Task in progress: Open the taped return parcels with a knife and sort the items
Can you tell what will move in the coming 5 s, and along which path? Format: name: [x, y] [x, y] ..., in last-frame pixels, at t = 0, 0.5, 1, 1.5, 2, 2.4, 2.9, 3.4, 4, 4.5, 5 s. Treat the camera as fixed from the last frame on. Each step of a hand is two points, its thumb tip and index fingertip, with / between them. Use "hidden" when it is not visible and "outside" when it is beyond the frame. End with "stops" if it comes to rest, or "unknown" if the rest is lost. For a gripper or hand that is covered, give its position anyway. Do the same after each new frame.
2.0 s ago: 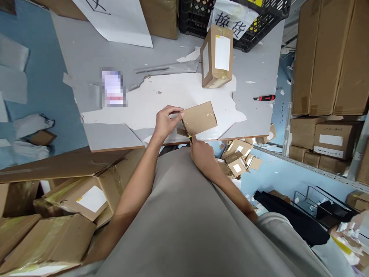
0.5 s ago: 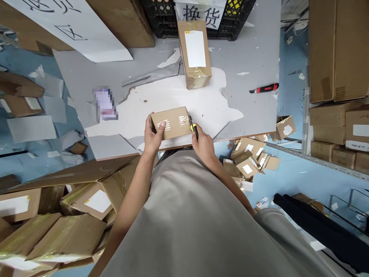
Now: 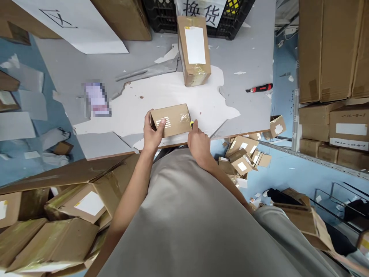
small brown cardboard box: [171, 120] [171, 121] [170, 120] [170, 120] [172, 121] [172, 120] [171, 120] [172, 120] [161, 130] [175, 119] [172, 123]
yellow and black utility knife: [192, 125] [174, 128] [170, 127] [165, 122] [167, 124] [174, 131] [167, 121] [199, 115] [189, 127] stops
green and pink product box: hidden hidden hidden hidden hidden hidden hidden hidden hidden [185, 118] [178, 122]
left hand: [165, 121]/[154, 109] [165, 121]/[156, 110] [164, 120]/[155, 109] [164, 120]/[154, 109] [165, 121]/[155, 110] [164, 120]/[155, 109] [164, 120]/[155, 110] [164, 121]/[155, 110] [142, 129]/[136, 123] [150, 118]/[150, 119] [146, 126]/[154, 130]
right hand: [193, 133]/[194, 120] [194, 135]/[196, 120] [192, 133]/[195, 119] [191, 130]/[194, 116] [193, 134]/[196, 120] [195, 139]/[198, 129] [191, 129]/[192, 116] [212, 120]/[216, 111] [197, 114]/[198, 113] unknown

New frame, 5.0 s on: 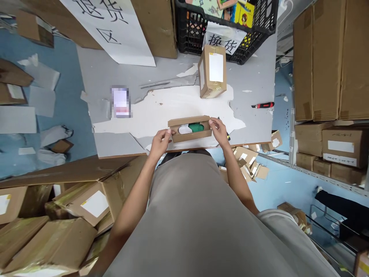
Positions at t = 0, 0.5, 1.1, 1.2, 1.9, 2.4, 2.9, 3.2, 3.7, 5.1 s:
small brown cardboard box: [190, 129] [189, 126] [188, 122] [189, 123] [189, 126] [189, 128] [189, 129] [189, 129] [184, 131] [189, 121]
crumpled white paper: [184, 129] [184, 127] [183, 125] [183, 125] [181, 127] [181, 128] [182, 127] [178, 134] [156, 126] [149, 135]
green and pink product box: [196, 128] [195, 129] [195, 127] [195, 128] [196, 129] [196, 131] [188, 131] [183, 131] [183, 131] [197, 126]
left hand: [170, 129]/[173, 133] [178, 139]/[177, 137] [182, 133]/[180, 134] [182, 129]/[183, 128] [173, 135]/[178, 119] [173, 132]/[174, 120] [174, 131]/[177, 120] [177, 137]/[178, 123] [153, 126]/[144, 113] [184, 132]/[187, 123]
right hand: [209, 119]/[207, 120] [203, 114]/[204, 117] [204, 110]/[208, 117] [202, 118]/[204, 123] [210, 133]/[208, 130] [202, 129]/[201, 125] [190, 129]/[190, 128] [187, 134]/[187, 135] [191, 129]/[188, 127] [207, 112]/[203, 108]

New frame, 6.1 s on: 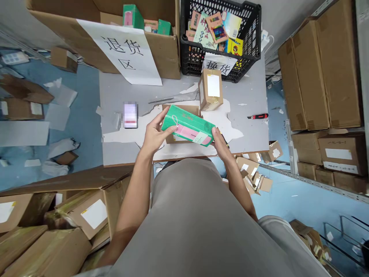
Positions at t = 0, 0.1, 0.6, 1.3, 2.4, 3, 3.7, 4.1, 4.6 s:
green and pink product box: [189, 126] [187, 126] [179, 126] [171, 128] [189, 126] [201, 120] [196, 121] [190, 123] [178, 128]
left hand: [180, 130]/[173, 108] [176, 126]/[171, 107] [156, 98]/[166, 105] [162, 110]/[159, 108] [191, 150]/[190, 134] [209, 143]/[191, 124] [197, 142]/[185, 130] [193, 143]/[181, 132] [173, 131]/[170, 118]
right hand: [213, 128]/[207, 121] [207, 136]/[214, 120] [181, 148]/[188, 142] [163, 155]/[177, 138] [200, 149]/[194, 141] [198, 139]/[212, 116] [208, 122]/[213, 103] [196, 106]/[197, 104] [185, 141]/[175, 131]

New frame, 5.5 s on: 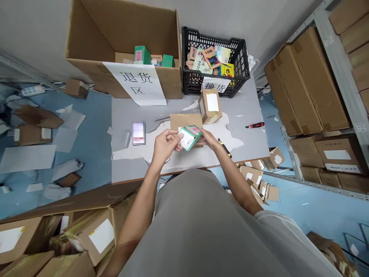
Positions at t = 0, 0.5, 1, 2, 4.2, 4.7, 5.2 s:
small brown cardboard box: [186, 124] [186, 124] [186, 124] [186, 131] [199, 155] [227, 170] [253, 183]
crumpled white paper: [158, 158] [158, 158] [158, 158] [164, 160] [197, 152] [221, 166] [243, 179]
green and pink product box: [190, 137] [190, 138] [162, 52] [160, 50] stops
left hand: [184, 133]/[178, 134] [181, 146]/[174, 148] [153, 60]/[151, 69] [163, 160]/[158, 158] unknown
right hand: [197, 123]/[197, 131] [193, 121]/[196, 120] [157, 55]/[160, 56] [193, 136]/[197, 132] [219, 154]/[216, 151] unknown

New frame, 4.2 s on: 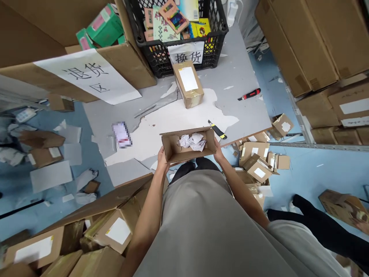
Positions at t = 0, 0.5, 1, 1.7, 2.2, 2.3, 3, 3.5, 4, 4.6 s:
small brown cardboard box: [189, 145] [225, 154] [256, 163] [292, 191] [312, 202] [308, 199] hidden hidden hidden hidden
crumpled white paper: [186, 142] [219, 152] [248, 162] hidden hidden hidden hidden hidden hidden hidden
upright taped parcel with white label: [189, 84] [189, 84] [189, 84] [189, 84] [189, 84] [189, 84] [189, 84] [189, 84] [189, 84] [197, 81]

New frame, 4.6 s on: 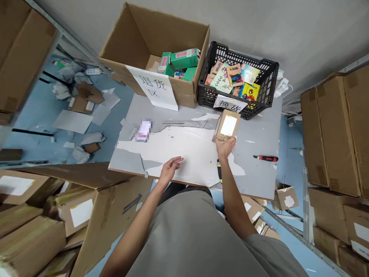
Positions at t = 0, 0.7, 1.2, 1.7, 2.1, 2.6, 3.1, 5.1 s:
yellow-taped parcel with white label: [32, 246] [32, 246] [20, 259] [31, 259] [33, 233] [126, 166] [122, 170] [122, 170]
yellow-taped parcel with long white label: [13, 223] [13, 223] [13, 223] [13, 223] [13, 223] [13, 223] [13, 223] [122, 158]
left hand: [180, 160]/[181, 158] [108, 198]/[119, 189] outside outside outside/[10, 261] [119, 176]/[122, 177] [52, 212]/[66, 206] [107, 181]/[108, 174]
right hand: [216, 137]/[226, 134] [144, 170]/[145, 161] [34, 237]/[42, 227] outside/[30, 236] [25, 219]/[41, 204] [125, 152]/[132, 154] [76, 165]/[85, 157] [118, 148]/[121, 147]

